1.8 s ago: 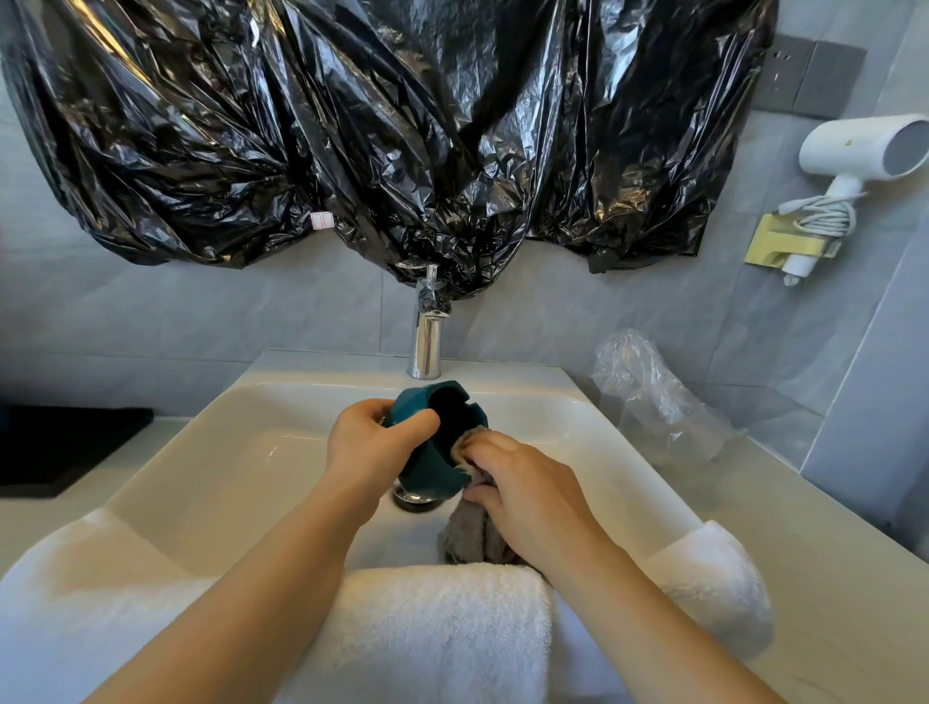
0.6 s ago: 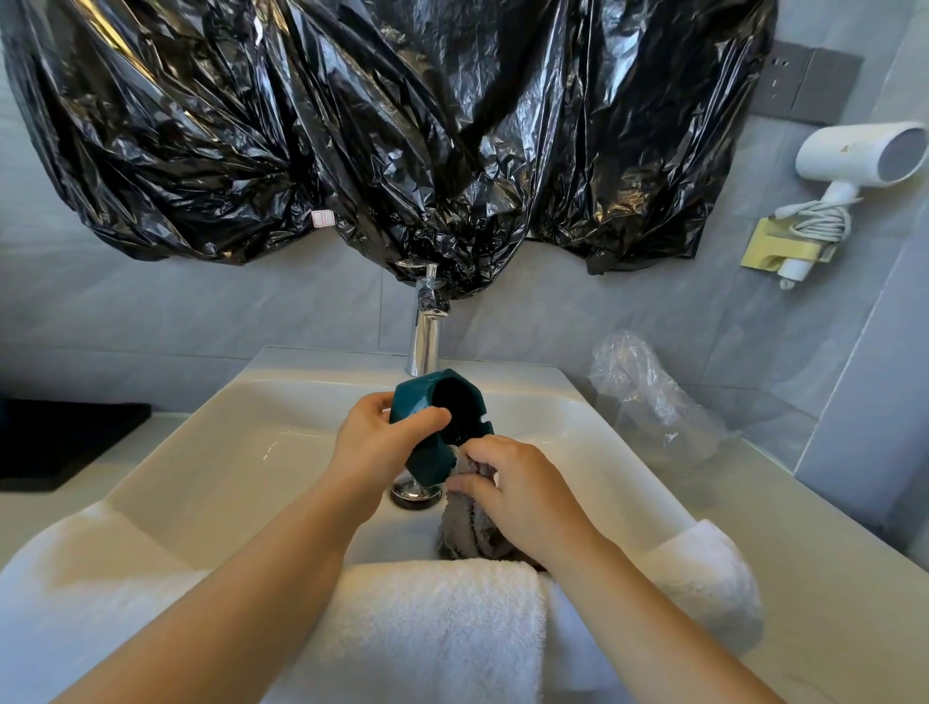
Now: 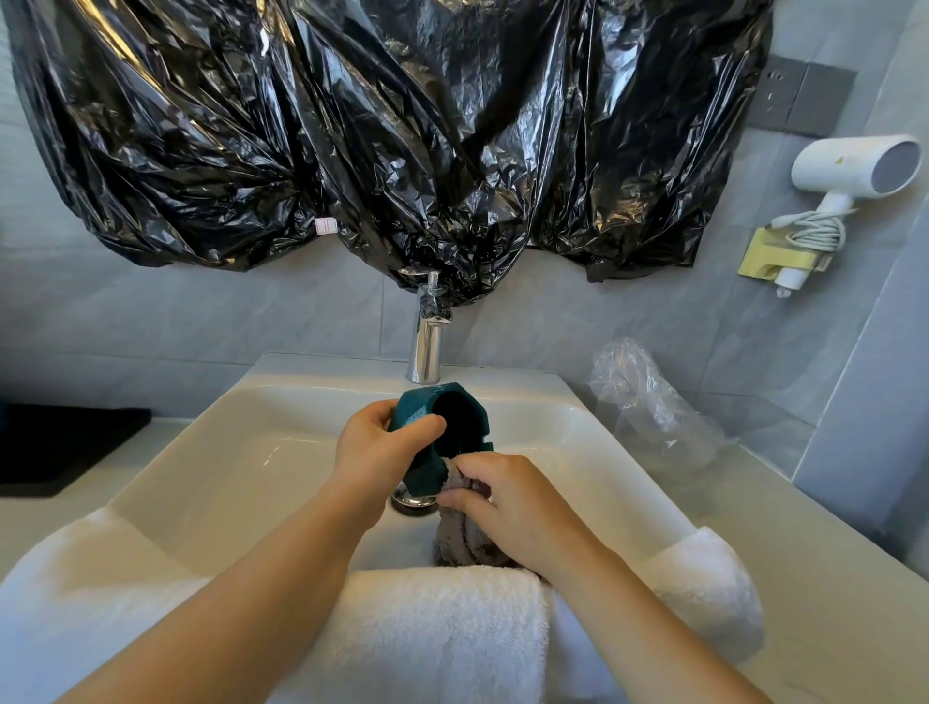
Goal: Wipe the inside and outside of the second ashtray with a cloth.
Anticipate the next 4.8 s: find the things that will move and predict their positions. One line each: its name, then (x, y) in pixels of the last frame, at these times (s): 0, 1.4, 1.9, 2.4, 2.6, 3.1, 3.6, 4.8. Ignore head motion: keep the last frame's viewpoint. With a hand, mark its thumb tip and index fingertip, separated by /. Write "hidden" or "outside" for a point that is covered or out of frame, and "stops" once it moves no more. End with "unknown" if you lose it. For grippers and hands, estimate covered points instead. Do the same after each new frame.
dark teal faceted ashtray: (438, 434) (437, 436) (441, 441) (441, 427) (437, 432) (439, 438) (444, 440) (441, 474)
gray-brown cloth: (466, 524) (464, 528) (474, 528) (467, 521) (473, 521) (464, 530) (471, 520) (501, 509)
left hand: (439, 418)/(421, 407) (434, 419)/(419, 403) (444, 419)/(424, 410) (437, 414)/(427, 403) (437, 421)/(426, 407) (437, 419)/(420, 402) (442, 412)/(429, 417) (451, 415)/(443, 434)
right hand: (438, 492)/(460, 504) (439, 496)/(464, 511) (463, 492)/(468, 500) (444, 483)/(463, 496) (462, 478)/(455, 450) (439, 500)/(454, 507) (449, 486)/(486, 497) (489, 452)/(522, 443)

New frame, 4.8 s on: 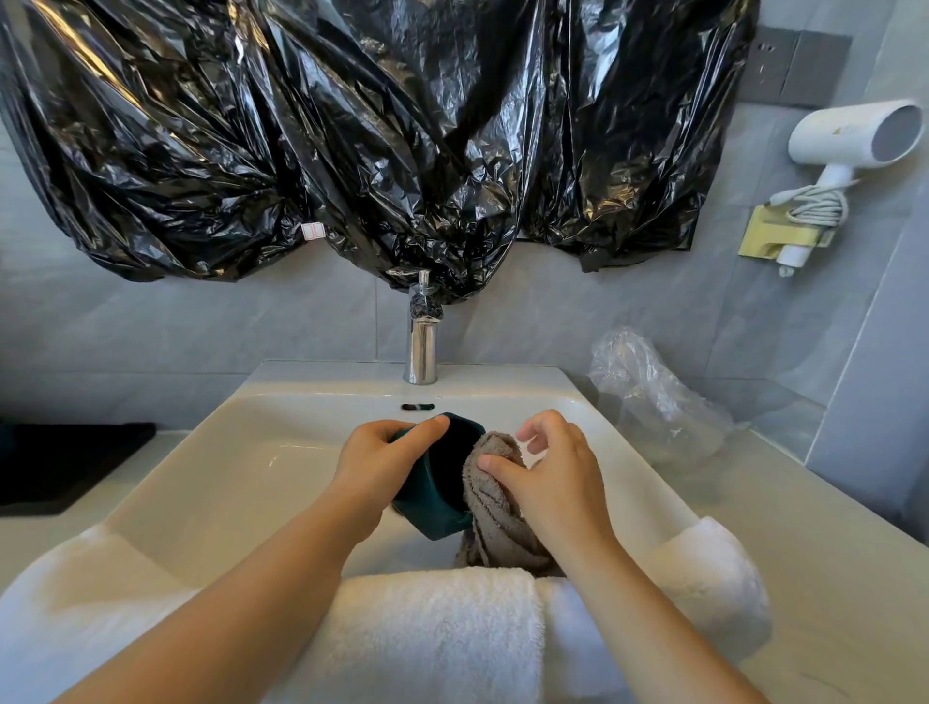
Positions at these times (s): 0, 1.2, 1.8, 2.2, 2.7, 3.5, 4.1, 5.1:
gray-brown cloth: (498, 508) (476, 478) (475, 476) (461, 447) (453, 456) (460, 482) (457, 474) (453, 476)
left hand: (443, 415)/(437, 434) (428, 407)/(424, 434) (433, 406)/(429, 430) (422, 401)/(419, 424) (424, 408)/(423, 430) stops
right hand: (484, 451)/(517, 440) (461, 469)/(460, 423) (460, 469)/(474, 423) (444, 470)/(442, 426) (424, 505)/(435, 427) (427, 519)/(406, 500) (423, 511)/(409, 461) (430, 515)/(408, 458)

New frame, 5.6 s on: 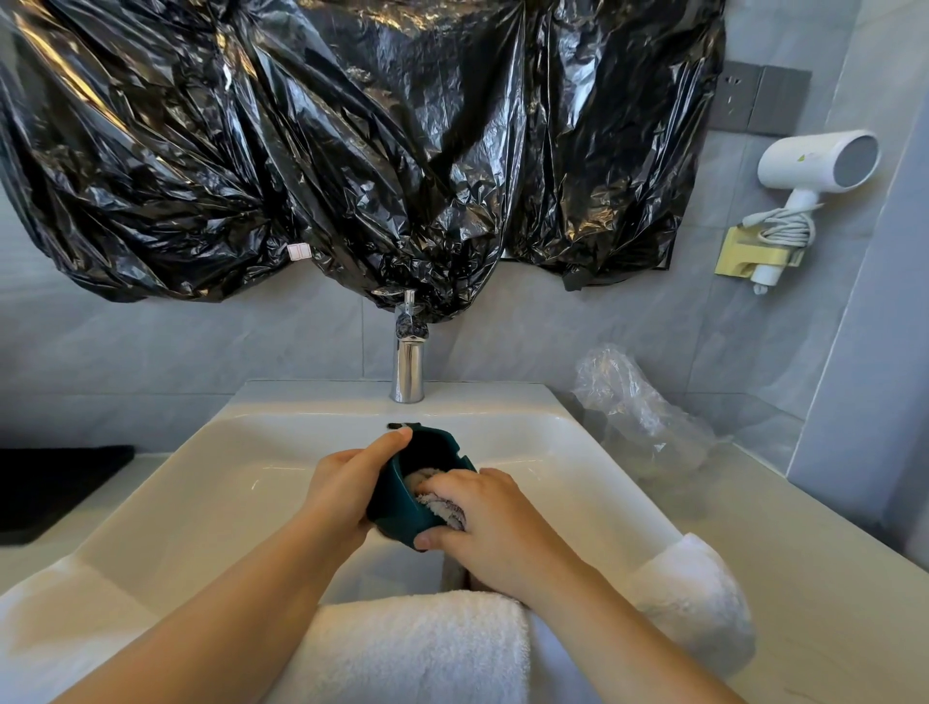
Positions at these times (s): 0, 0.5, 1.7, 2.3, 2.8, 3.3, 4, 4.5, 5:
dark teal faceted ashtray: (418, 483) (410, 473) (471, 475) (411, 491) (416, 499) (426, 509) (429, 519) (432, 529) (436, 523)
gray-brown cloth: (438, 502) (503, 497) (496, 561) (478, 550) (487, 526) (475, 525) (477, 533) (483, 536) (496, 532)
left hand: (410, 431)/(408, 453) (390, 415)/(390, 441) (474, 497)/(474, 482) (411, 453)/(412, 474) (410, 473)/(423, 475) (429, 482)/(439, 493) (436, 488)/(445, 500) (441, 495)/(449, 509) (456, 477)/(456, 501)
right hand: (411, 532)/(407, 495) (510, 439)/(506, 442) (499, 444)/(496, 457) (461, 541)/(487, 549) (500, 445)/(502, 458) (460, 468)/(461, 449) (459, 477)/(444, 459) (460, 470)/(442, 459) (485, 454)/(463, 445)

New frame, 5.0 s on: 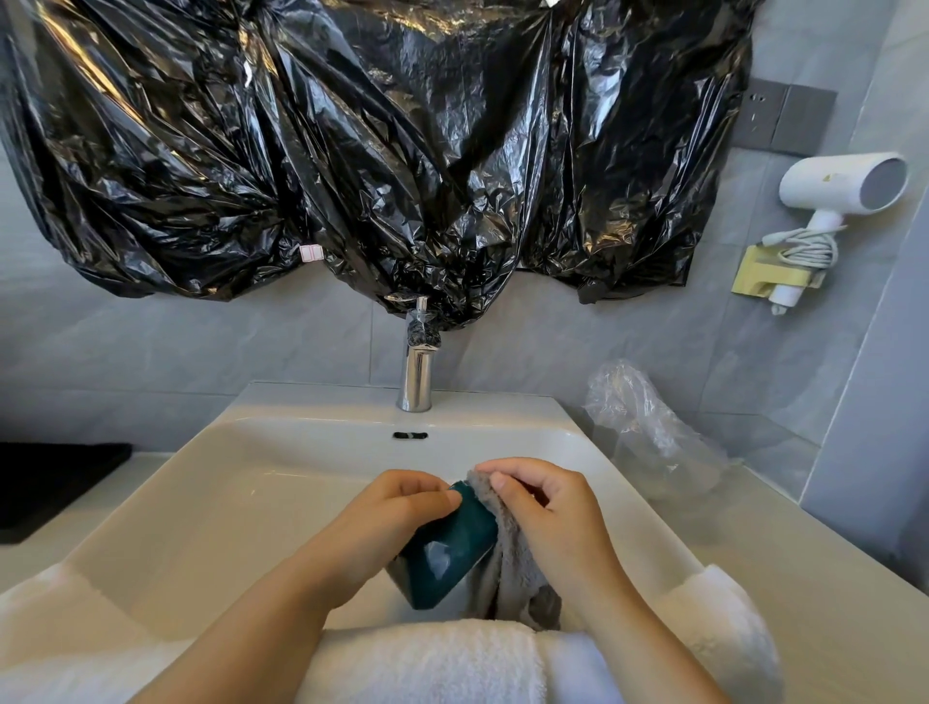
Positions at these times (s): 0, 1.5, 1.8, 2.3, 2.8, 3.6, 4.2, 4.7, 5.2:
dark teal faceted ashtray: (446, 543) (445, 541) (450, 516) (437, 547) (437, 551) (444, 529) (450, 534) (446, 542) (455, 541)
left hand: (469, 495)/(467, 520) (456, 502)/(446, 532) (443, 482)/(443, 509) (458, 490)/(457, 521) (453, 502)/(444, 532) (455, 498)/(466, 513) (458, 513)/(467, 528) (462, 523)/(468, 535) (465, 525)/(476, 539)
right hand: (498, 471)/(476, 461) (484, 477)/(473, 459) (503, 464)/(487, 446) (477, 486)/(463, 463) (476, 492)/(453, 467) (491, 476)/(477, 455) (497, 473)/(477, 459) (485, 478)/(469, 463) (499, 470)/(481, 459)

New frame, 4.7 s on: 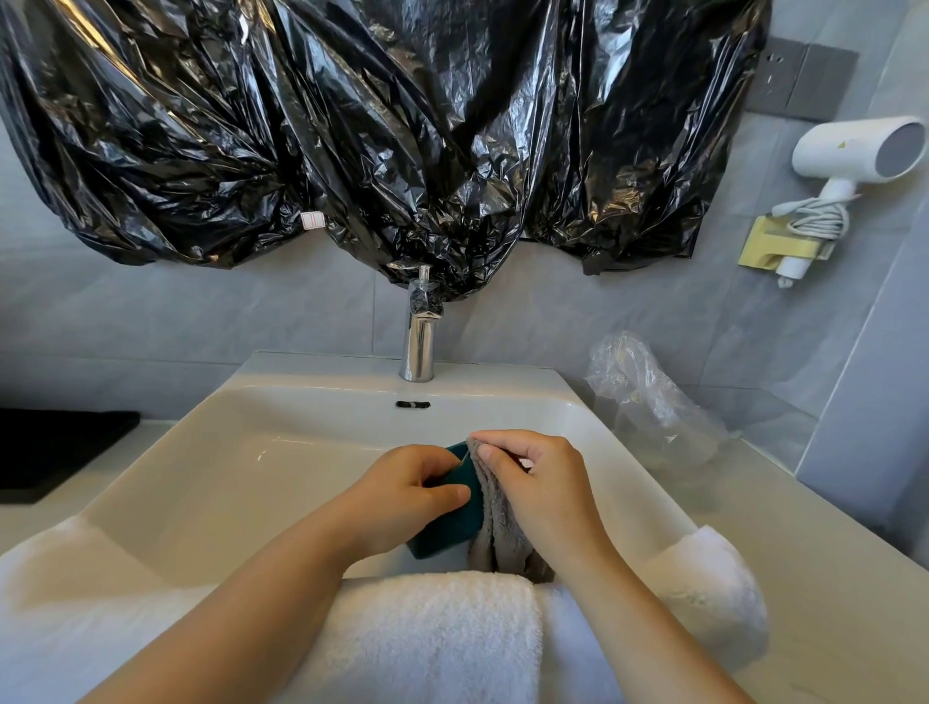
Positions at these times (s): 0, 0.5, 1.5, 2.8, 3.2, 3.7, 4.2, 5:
dark teal faceted ashtray: (449, 502) (457, 501) (446, 508) (454, 513) (457, 508) (438, 521) (457, 509) (455, 511)
gray-brown cloth: (501, 521) (513, 524) (502, 521) (516, 525) stops
left hand: (464, 485)/(470, 496) (467, 486)/(477, 499) (460, 473)/(456, 497) (467, 485)/(462, 505) (467, 482)/(467, 499) (469, 445)/(470, 494) (466, 471)/(481, 488) (472, 480)/(470, 502)
right hand: (487, 442)/(471, 428) (500, 434)/(483, 424) (485, 443)/(466, 428) (491, 443)/(482, 447) (497, 438)/(483, 440) (487, 452)/(476, 455) (510, 444)/(496, 446) (483, 445)/(470, 443)

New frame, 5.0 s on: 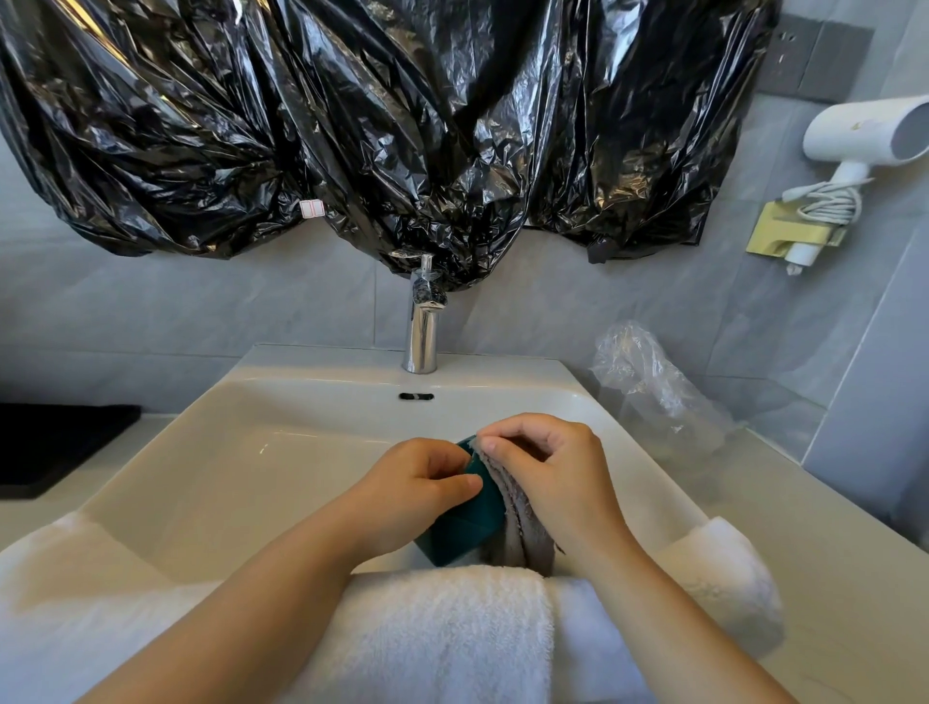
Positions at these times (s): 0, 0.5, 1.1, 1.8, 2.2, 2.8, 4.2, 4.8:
dark teal faceted ashtray: (462, 504) (462, 509) (469, 493) (459, 475) (464, 490) (466, 503) (473, 493) (468, 480)
left hand: (479, 472)/(477, 494) (473, 474)/(475, 494) (478, 466)/(482, 489) (473, 457)/(472, 474) (475, 469)/(484, 488) (474, 483)/(479, 494) (479, 470)/(482, 489) (461, 447)/(473, 465)
right hand: (489, 437)/(476, 435) (489, 439)/(479, 438) (508, 423)/(495, 420) (503, 425)/(495, 420) (496, 427)/(485, 420) (497, 428)/(487, 426) (519, 426)/(503, 427) (541, 420)/(526, 421)

